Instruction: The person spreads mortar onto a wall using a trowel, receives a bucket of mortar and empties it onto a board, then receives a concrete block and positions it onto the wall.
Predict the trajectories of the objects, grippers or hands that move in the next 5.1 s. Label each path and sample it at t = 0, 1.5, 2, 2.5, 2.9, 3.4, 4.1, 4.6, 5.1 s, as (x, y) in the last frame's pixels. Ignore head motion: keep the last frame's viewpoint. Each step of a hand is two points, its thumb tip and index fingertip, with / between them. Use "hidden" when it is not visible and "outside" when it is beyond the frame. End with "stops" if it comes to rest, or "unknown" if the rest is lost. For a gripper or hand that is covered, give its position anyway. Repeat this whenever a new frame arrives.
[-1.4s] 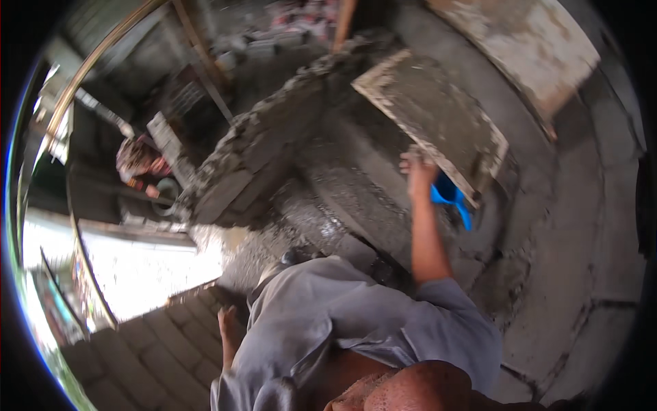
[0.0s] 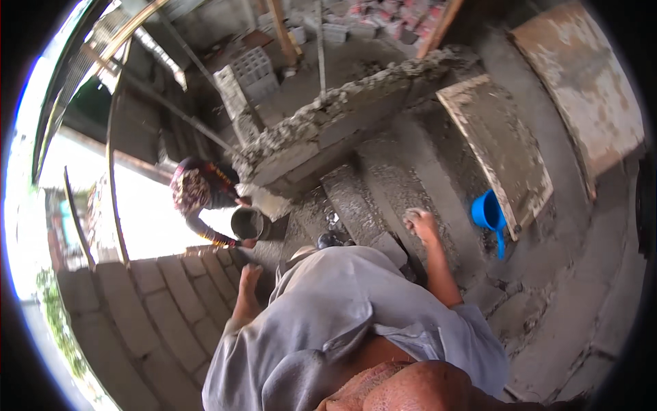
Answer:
green Boysen bucket: (249, 224) (249, 224) (249, 224) (231, 220) (336, 186) (392, 172) (390, 207) (480, 196) (521, 177)
left hand: (262, 270)/(260, 271) (255, 254)/(251, 254) (251, 257)/(225, 237) (210, 256)/(205, 253) (231, 222)/(228, 225) (282, 226)/(279, 226) (403, 206)/(394, 194) (563, 193)/(568, 179) (582, 154)/(576, 148)
right hand: (406, 210)/(404, 210) (402, 202)/(400, 201) (407, 208)/(406, 209) (401, 202)/(399, 203) (368, 216)/(365, 220) (331, 225)/(326, 236) (399, 248)/(388, 248) (478, 266)/(461, 262) (492, 248)/(478, 247)

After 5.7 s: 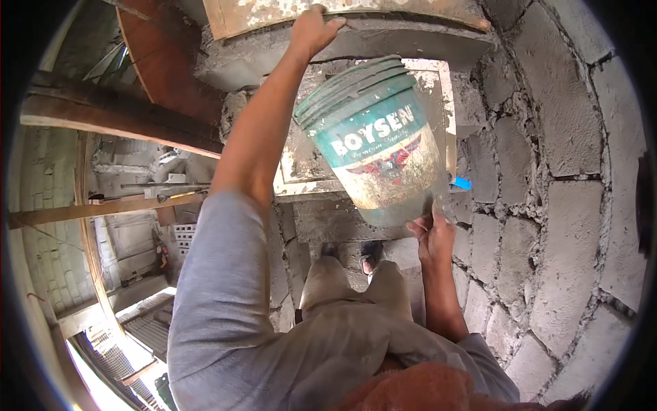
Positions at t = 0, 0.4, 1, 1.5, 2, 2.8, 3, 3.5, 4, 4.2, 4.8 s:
green Boysen bucket: (378, 144) (382, 122) (365, 120) (371, 121) (363, 119) (378, 110) (370, 104) (369, 105) (342, 47) (348, 36) (456, 156)
left hand: (350, 21)/(327, 13) (351, 47)/(329, 53) (335, 33)/(323, 40) (335, 31)/(317, 35) (330, 33)/(316, 41) (297, 58)/(298, 70) (292, 60)/(298, 73) (292, 63)/(296, 74) (227, 37)/(244, 40) (214, 14)/(233, 17) outside
right hand: (439, 198)/(428, 211) (440, 175)/(427, 186) (416, 177)/(412, 171) (424, 173)/(417, 168) (426, 173)/(416, 167) (461, 103)/(464, 114) (439, 71)/(450, 83) (453, 101)/(436, 95) outside outside (490, 217)/(488, 202)

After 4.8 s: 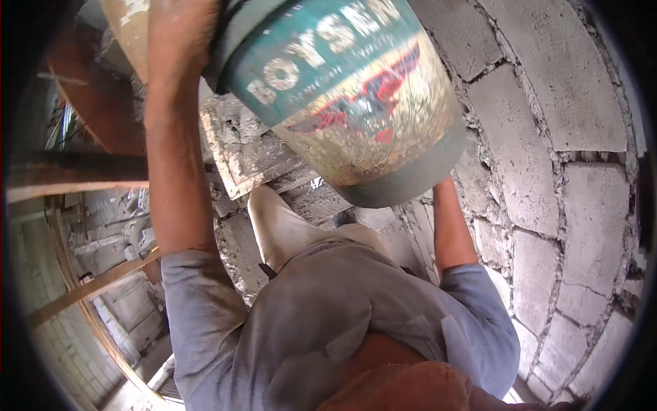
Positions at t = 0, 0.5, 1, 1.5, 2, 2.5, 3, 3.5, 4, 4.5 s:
green Boysen bucket: (344, 92) (271, 130) (242, 185) (277, 204) (306, 237) (320, 272) (338, 309) (352, 326) (362, 340) (357, 352)
left hand: outside (111, 111)/(115, 109) (135, 216)/(132, 213) (201, 239)/(194, 256) (257, 279)/(254, 291) (307, 302)/(297, 308) (358, 291)/(346, 292) (367, 305)/(358, 307) (379, 321)/(375, 326) (367, 340)/(364, 342)
right hand: (417, 135)/(411, 125) (449, 105)/(441, 95) (456, 64)/(453, 58) (459, 69)/(461, 58) (468, 51)/(483, 57) (454, 39)/(472, 40) (452, 48)/(460, 39) (452, 60)/(462, 52) (419, 69)/(425, 62) (377, 85)/(377, 76)

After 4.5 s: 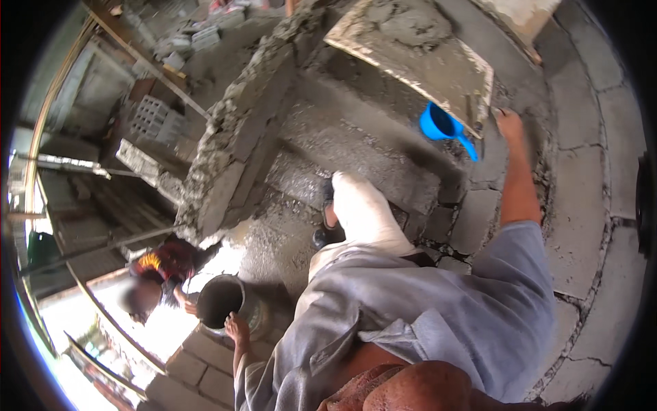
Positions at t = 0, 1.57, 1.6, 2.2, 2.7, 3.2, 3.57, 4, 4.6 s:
green Boysen bucket: (230, 306) hidden hidden hidden hidden hidden (137, 153) stops
pointed mason's trowel: (472, 101) (446, 53) (449, 54) (457, 64) (404, 77) (230, 157) (179, 192) (194, 190) (194, 185)
left hand: (241, 312)/(235, 311) (240, 216)/(231, 214) (243, 211)/(234, 210) (263, 181)/(256, 175) (248, 209)/(244, 208) (178, 252)/(174, 245) (161, 239)/(166, 227) (170, 226)/(168, 220) (198, 221)/(193, 222)
right hand: (502, 111)/(504, 109) (440, 51)/(442, 56) (442, 53)/(445, 59) (461, 76)/(462, 75) (421, 90)/(423, 98) (255, 148)/(265, 144) (195, 160)/(196, 156) (211, 166)/(208, 159) (227, 170)/(224, 162)

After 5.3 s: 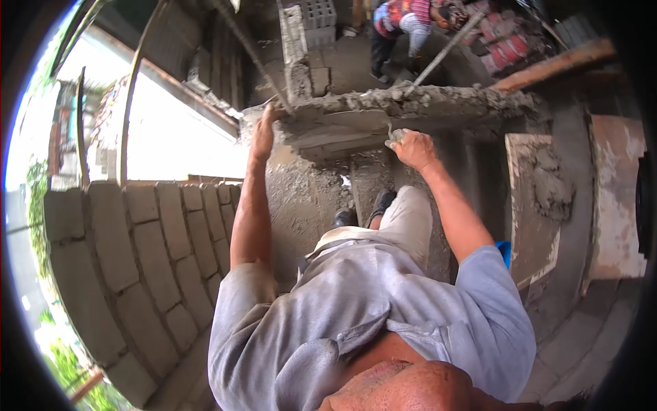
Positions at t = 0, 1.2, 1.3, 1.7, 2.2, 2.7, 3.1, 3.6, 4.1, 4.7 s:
pointed mason's trowel: (364, 125) (440, 134) (443, 137) (532, 203) (537, 174) (527, 125) (547, 125) (589, 189) (532, 133) (543, 130)
left hand: (267, 104)/(284, 107) (340, 132)/(343, 102) (345, 132)/(343, 100) (369, 141)/(361, 110) (424, 167)/(430, 153) (349, 190)/(350, 176) (322, 203)/(317, 192) (343, 175)/(338, 165) (331, 172)/(327, 162) (307, 224)/(311, 223)
right hand: (389, 141)/(396, 135) (450, 162)/(455, 160) (451, 168)/(455, 167) (516, 222)/(512, 226) (537, 180)/(532, 180) (527, 118)/(526, 120) (544, 122)/(542, 122) (573, 199)/(570, 201) (539, 167)/(538, 172) (541, 143)/(537, 149)

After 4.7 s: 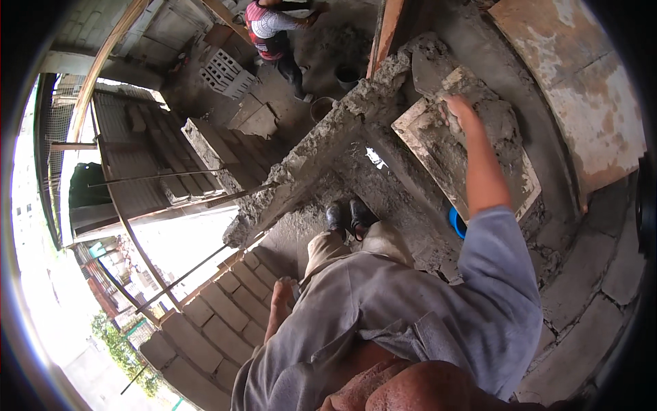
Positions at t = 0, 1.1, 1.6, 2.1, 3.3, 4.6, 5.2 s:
pointed mason's trowel: (433, 80) (325, 172) (443, 194) (491, 181) (466, 200) stops
left hand: (290, 282)/(293, 280) (294, 224)/(290, 215) (297, 264)/(293, 259) (239, 243)/(229, 238) (242, 232)/(238, 230) (244, 235)/(238, 232) (247, 236)/(240, 233)
right hand: (441, 94)/(441, 103) (343, 170)/(349, 178) (464, 182)/(458, 179) (492, 173)/(495, 172) (425, 221)/(424, 217) (412, 227)/(411, 225) (402, 228)/(402, 227)

